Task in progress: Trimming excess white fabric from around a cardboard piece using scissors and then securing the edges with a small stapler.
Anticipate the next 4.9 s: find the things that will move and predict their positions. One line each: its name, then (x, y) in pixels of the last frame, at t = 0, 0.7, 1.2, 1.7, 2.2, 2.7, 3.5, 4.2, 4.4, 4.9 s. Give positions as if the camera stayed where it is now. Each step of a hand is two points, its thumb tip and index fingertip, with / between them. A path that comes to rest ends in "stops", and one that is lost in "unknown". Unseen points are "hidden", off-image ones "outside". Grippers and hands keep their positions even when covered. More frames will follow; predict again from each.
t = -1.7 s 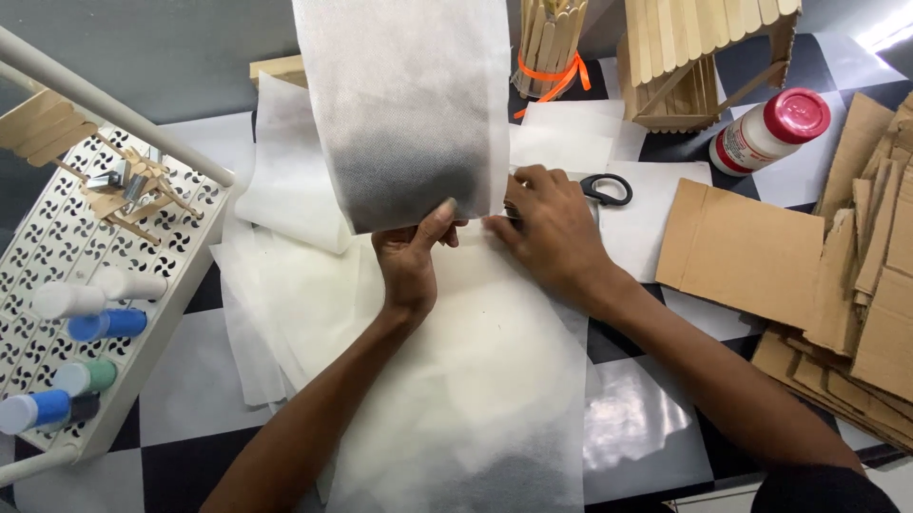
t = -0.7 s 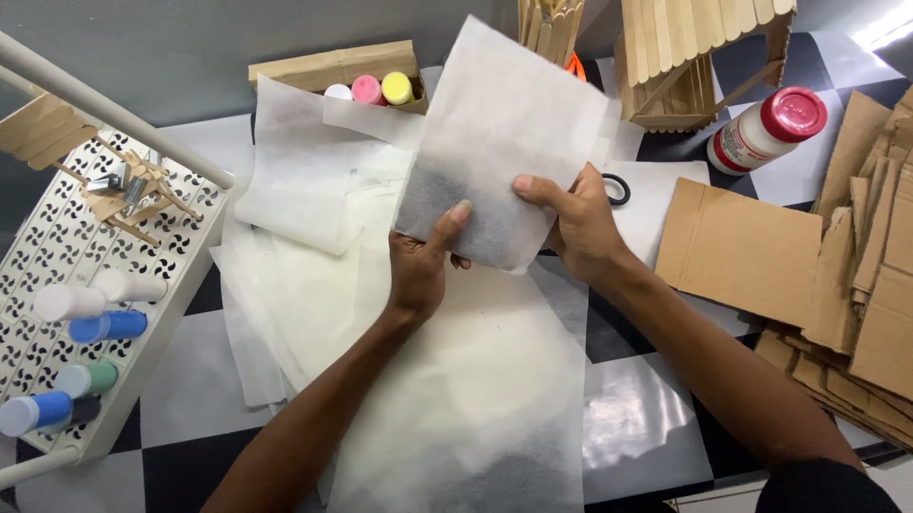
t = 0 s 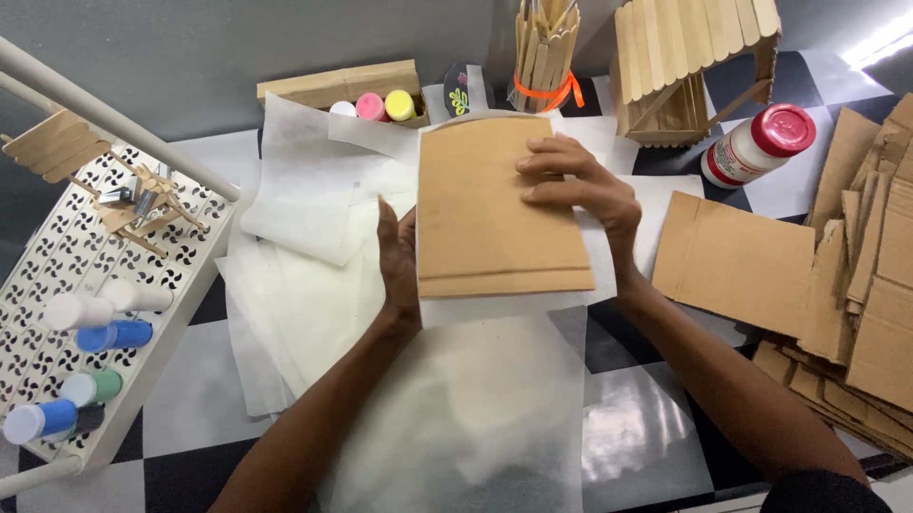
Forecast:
cardboard piece backed with white fabric: (504, 209) (468, 193) (468, 196) (445, 178) (438, 163) (445, 155) (456, 145) (454, 121) (454, 123) (464, 142)
left hand: (381, 197)/(458, 186) (431, 202)/(436, 194) (429, 199)/(439, 213) (389, 184)/(408, 181) (418, 187)/(396, 151) (426, 185)/(396, 142) (453, 218)/(457, 203) (444, 216)/(451, 207) (447, 219)/(452, 204) (454, 218)/(454, 197)
right hand: (524, 211)/(520, 202) (516, 192)/(516, 147) (506, 194)/(511, 155) (545, 182)/(533, 132) (512, 228)/(501, 183) (511, 215)/(507, 191) (515, 201)/(507, 178) (519, 197)/(516, 190) (517, 196)/(517, 184) (524, 193)/(537, 147)

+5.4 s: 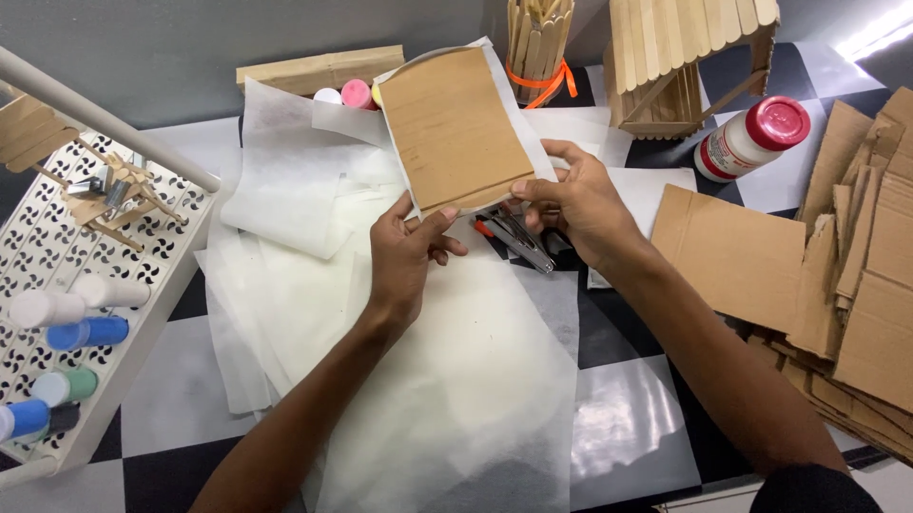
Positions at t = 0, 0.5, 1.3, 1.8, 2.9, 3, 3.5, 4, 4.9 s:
cardboard piece backed with white fabric: (455, 131) (446, 107) (434, 90) (446, 90) (430, 91) (431, 95) (446, 100) (436, 103) (447, 103)
left hand: (454, 206)/(428, 181) (459, 201)/(447, 189) (446, 203)/(438, 190) (450, 202)/(445, 193) (428, 195)/(421, 171) (430, 196)/(421, 173) (435, 195)/(428, 169) (451, 205)/(440, 191) (460, 212)/(450, 207)
right hand: (511, 185)/(531, 148) (509, 174)/(514, 148) (504, 184)/(509, 155) (513, 182)/(513, 180) (516, 181)/(517, 180) (519, 179)/(515, 179) (530, 171)/(521, 180) (528, 166)/(534, 159) (544, 153)/(569, 125)

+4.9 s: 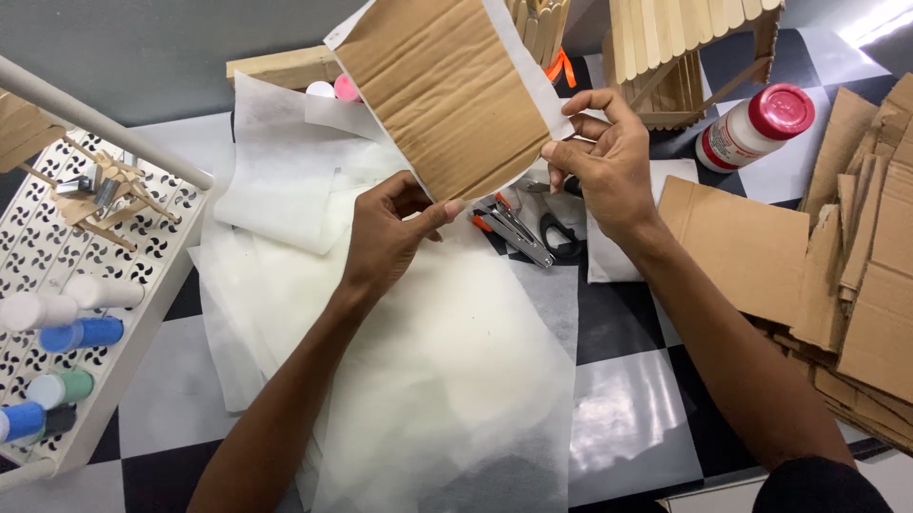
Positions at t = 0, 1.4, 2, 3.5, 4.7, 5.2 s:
cardboard piece backed with white fabric: (442, 94) (404, 80) (406, 82) (411, 99) (414, 106) (419, 114)
small metal stapler with orange tip: (514, 231) (514, 231) (503, 214) (492, 229) (497, 235) (500, 237)
left hand: (458, 206)/(447, 201) (434, 198)/(419, 164) (437, 196)/(419, 163) (466, 203)/(452, 190) (458, 199)/(452, 205) (460, 202)/(453, 213)
right hand: (542, 144)/(568, 115) (505, 178)/(524, 161) (503, 214)/(487, 205) (479, 197)/(467, 213) (475, 204)/(475, 221) (483, 204)/(482, 221)

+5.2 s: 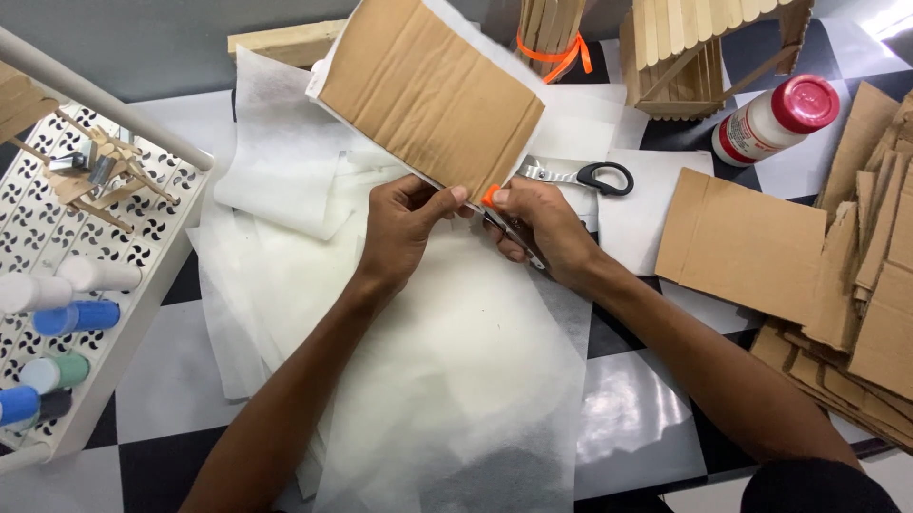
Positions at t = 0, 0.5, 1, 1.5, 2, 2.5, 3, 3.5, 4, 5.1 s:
cardboard piece backed with white fabric: (431, 97) (426, 88) (435, 93) (419, 83) (436, 89) (415, 94) (428, 105) (424, 112) (395, 107) (398, 112)
small metal stapler with orange tip: (511, 228) (515, 215) (537, 194) (503, 225) (500, 234) stops
left hand: (470, 190)/(463, 202) (457, 185)/(451, 181) (460, 188)/(453, 182) (451, 179)/(445, 174) (469, 191)/(464, 180) (475, 205)/(463, 188) (493, 219)/(477, 189) (487, 221)/(468, 187) (479, 209)/(459, 182) (482, 212)/(463, 181)
right hand: (494, 193)/(492, 211) (508, 181)/(486, 198) (499, 192)/(520, 154) (483, 237)/(490, 197) (491, 197)/(494, 202) (488, 204)/(489, 207) (499, 211)/(495, 216) (504, 212)/(497, 215) (491, 202)/(490, 205) (494, 203)/(491, 205)

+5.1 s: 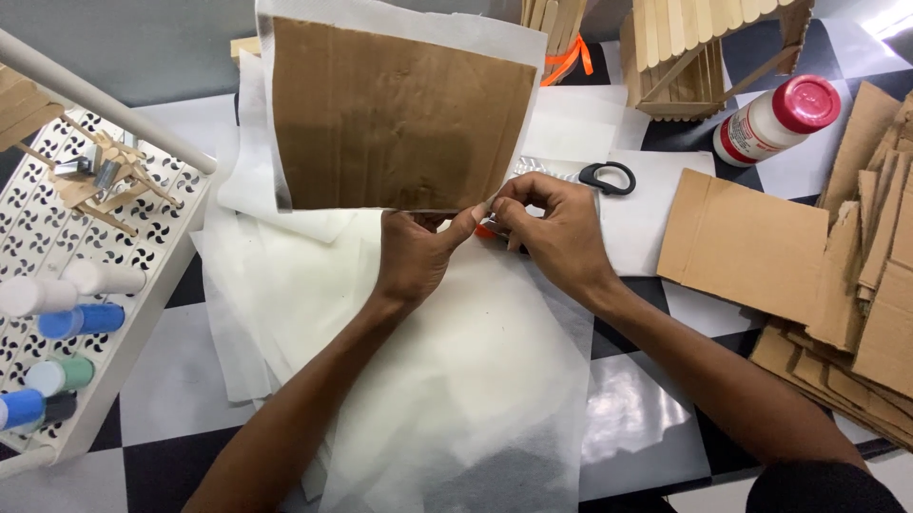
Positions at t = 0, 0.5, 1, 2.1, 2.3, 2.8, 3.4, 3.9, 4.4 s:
cardboard piece backed with white fabric: (399, 114) (431, 149) (413, 130) (420, 146) (425, 148) (412, 126) (413, 131) (391, 131) (426, 158)
left hand: (483, 214)/(464, 182) (510, 217)/(482, 222) (499, 226)/(481, 197) (497, 225)/(478, 193) (500, 226)/(483, 194) (497, 226)/(482, 194) (498, 227)/(483, 196) (495, 219)/(482, 199) (492, 221)/(481, 198)
right hand: (495, 204)/(493, 206) (503, 212)/(503, 216) (513, 211)/(505, 222) (500, 213)/(500, 217) (503, 212)/(501, 214) (512, 214)/(505, 217) (506, 211)/(501, 211) (504, 212)/(494, 204) (501, 209)/(495, 219)

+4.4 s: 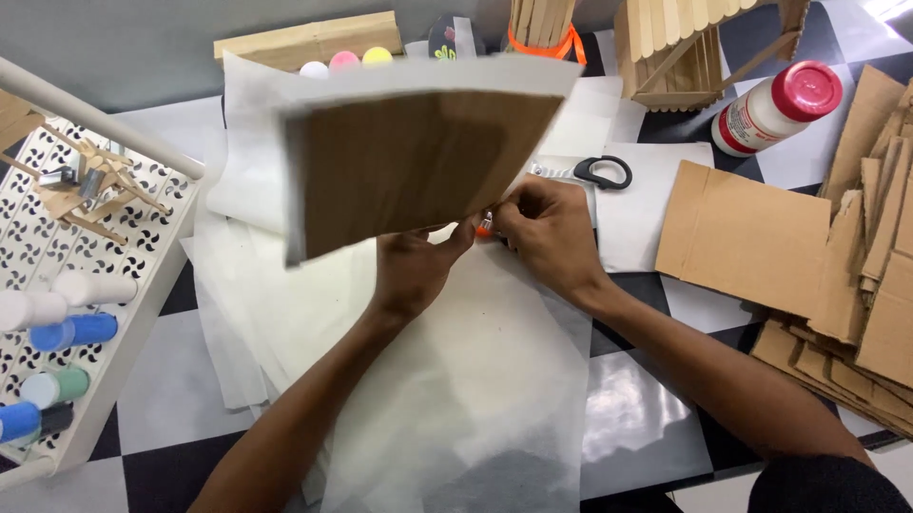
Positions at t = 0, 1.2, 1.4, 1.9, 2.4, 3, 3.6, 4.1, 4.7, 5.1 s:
cardboard piece backed with white fabric: (417, 157) (490, 274) (500, 267) (436, 236) (400, 276) (446, 319) (455, 331) (469, 318) (476, 319) (477, 320)
left hand: (486, 220)/(474, 196) (484, 229)/(486, 216) (480, 227)/(487, 216) (477, 210)/(481, 199) (447, 210)/(472, 179) (462, 234)/(480, 226) (465, 238)/(474, 228) (480, 228)/(487, 218) stops
right hand: (494, 208)/(488, 218) (497, 209)/(499, 219) (496, 211)/(497, 224) (481, 204)/(488, 207) (501, 192)/(496, 201) (496, 212)/(483, 209) (490, 224)/(478, 228) (496, 212)/(489, 215) (496, 221)/(503, 222) (499, 218)/(503, 227)

